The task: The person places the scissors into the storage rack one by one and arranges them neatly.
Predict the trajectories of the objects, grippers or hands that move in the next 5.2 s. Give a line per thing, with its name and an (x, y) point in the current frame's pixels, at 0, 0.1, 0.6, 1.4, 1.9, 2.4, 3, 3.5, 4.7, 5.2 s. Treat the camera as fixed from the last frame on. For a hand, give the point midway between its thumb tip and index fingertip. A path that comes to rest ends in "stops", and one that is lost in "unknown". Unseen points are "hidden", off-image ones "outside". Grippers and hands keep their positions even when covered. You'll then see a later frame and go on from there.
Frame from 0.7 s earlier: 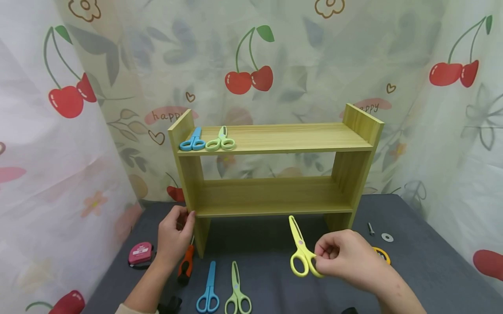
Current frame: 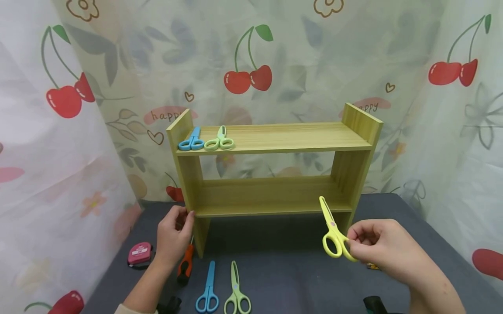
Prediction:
yellow scissors: (334, 231) (338, 228) (355, 219) (357, 172) (335, 148) (309, 126) (284, 117) (255, 128) (249, 138) (249, 138)
right hand: (345, 245) (348, 242) (362, 230) (367, 186) (346, 161) (322, 138) (295, 128) (268, 137) (272, 135) (282, 144)

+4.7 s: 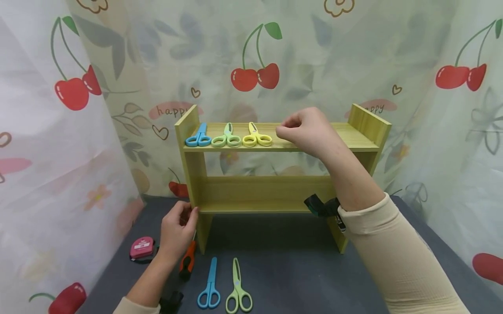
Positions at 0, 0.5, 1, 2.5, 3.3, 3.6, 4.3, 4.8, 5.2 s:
light green scissors: (237, 288) (237, 288) (237, 288) (237, 288) (237, 288) (237, 288) (238, 287) (240, 287) (249, 278)
right hand: (279, 134) (290, 144) (312, 171) (278, 239) (244, 281) (246, 287) (250, 290) (253, 290) (263, 280)

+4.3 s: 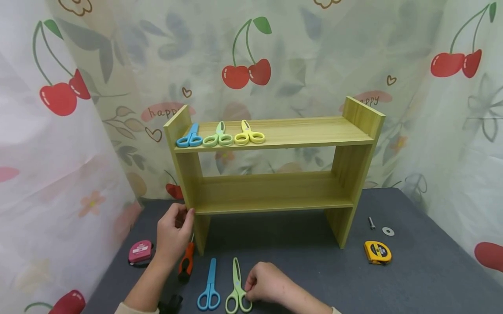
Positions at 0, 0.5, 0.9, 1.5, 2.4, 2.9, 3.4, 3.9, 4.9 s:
light green scissors: (237, 288) (239, 287) (247, 279) (262, 263) (303, 240) (329, 227) (339, 214) (345, 185) (302, 125)
right hand: (249, 291) (252, 291) (261, 280) (279, 265) (318, 247) (343, 236) (349, 223) (356, 197) (315, 134)

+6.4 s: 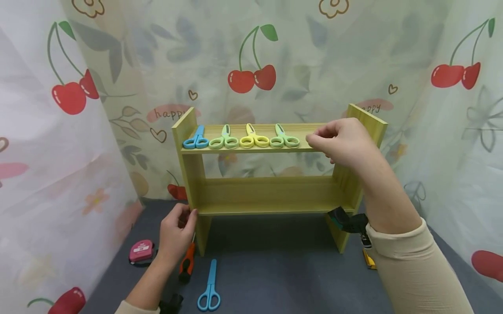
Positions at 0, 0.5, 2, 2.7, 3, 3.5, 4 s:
right hand: (309, 142) (323, 155) (321, 210) (281, 230) (268, 238) (248, 252) (232, 267)

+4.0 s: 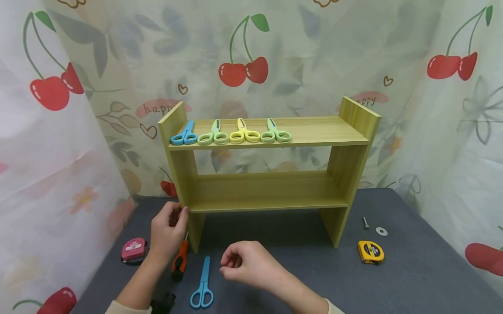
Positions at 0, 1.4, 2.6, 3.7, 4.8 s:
blue scissors: (204, 285) (204, 284) (227, 266) (273, 253) (342, 224)
right hand: (224, 266) (215, 287) (237, 273) (284, 262) (352, 238)

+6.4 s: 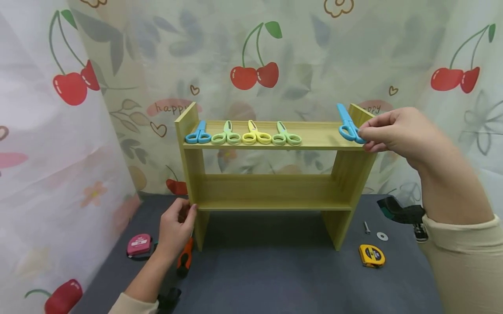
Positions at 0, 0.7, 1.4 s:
blue scissors: (349, 126) (315, 130) (310, 135)
right hand: (353, 134) (323, 135) (324, 135)

